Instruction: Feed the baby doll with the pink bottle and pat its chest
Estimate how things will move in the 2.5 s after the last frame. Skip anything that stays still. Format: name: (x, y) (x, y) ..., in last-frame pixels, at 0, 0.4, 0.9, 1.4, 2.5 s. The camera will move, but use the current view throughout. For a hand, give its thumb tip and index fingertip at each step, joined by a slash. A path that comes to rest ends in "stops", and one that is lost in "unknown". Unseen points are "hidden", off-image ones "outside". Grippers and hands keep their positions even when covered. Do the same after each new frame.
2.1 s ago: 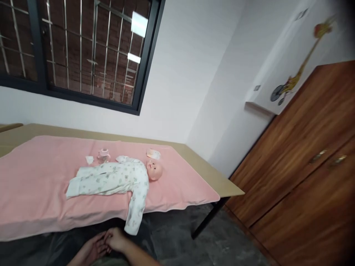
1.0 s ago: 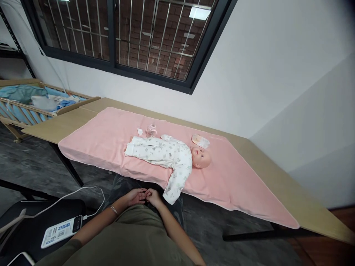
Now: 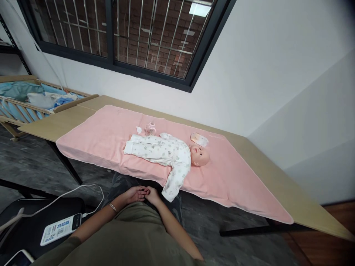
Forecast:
left hand: (144, 186)/(147, 188) (144, 186)/(147, 188) (144, 186)/(147, 188) (144, 186)/(147, 188) (142, 196)/(143, 194)
right hand: (147, 197)/(144, 192) (147, 197)/(144, 192) (147, 197)/(143, 192) (147, 197)/(144, 192) (144, 205)/(140, 199)

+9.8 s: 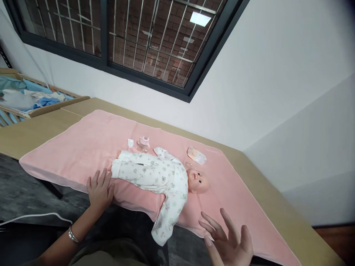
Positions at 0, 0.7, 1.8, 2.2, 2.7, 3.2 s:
right hand: (212, 233)/(245, 225) (216, 245)/(256, 241) outside outside outside outside

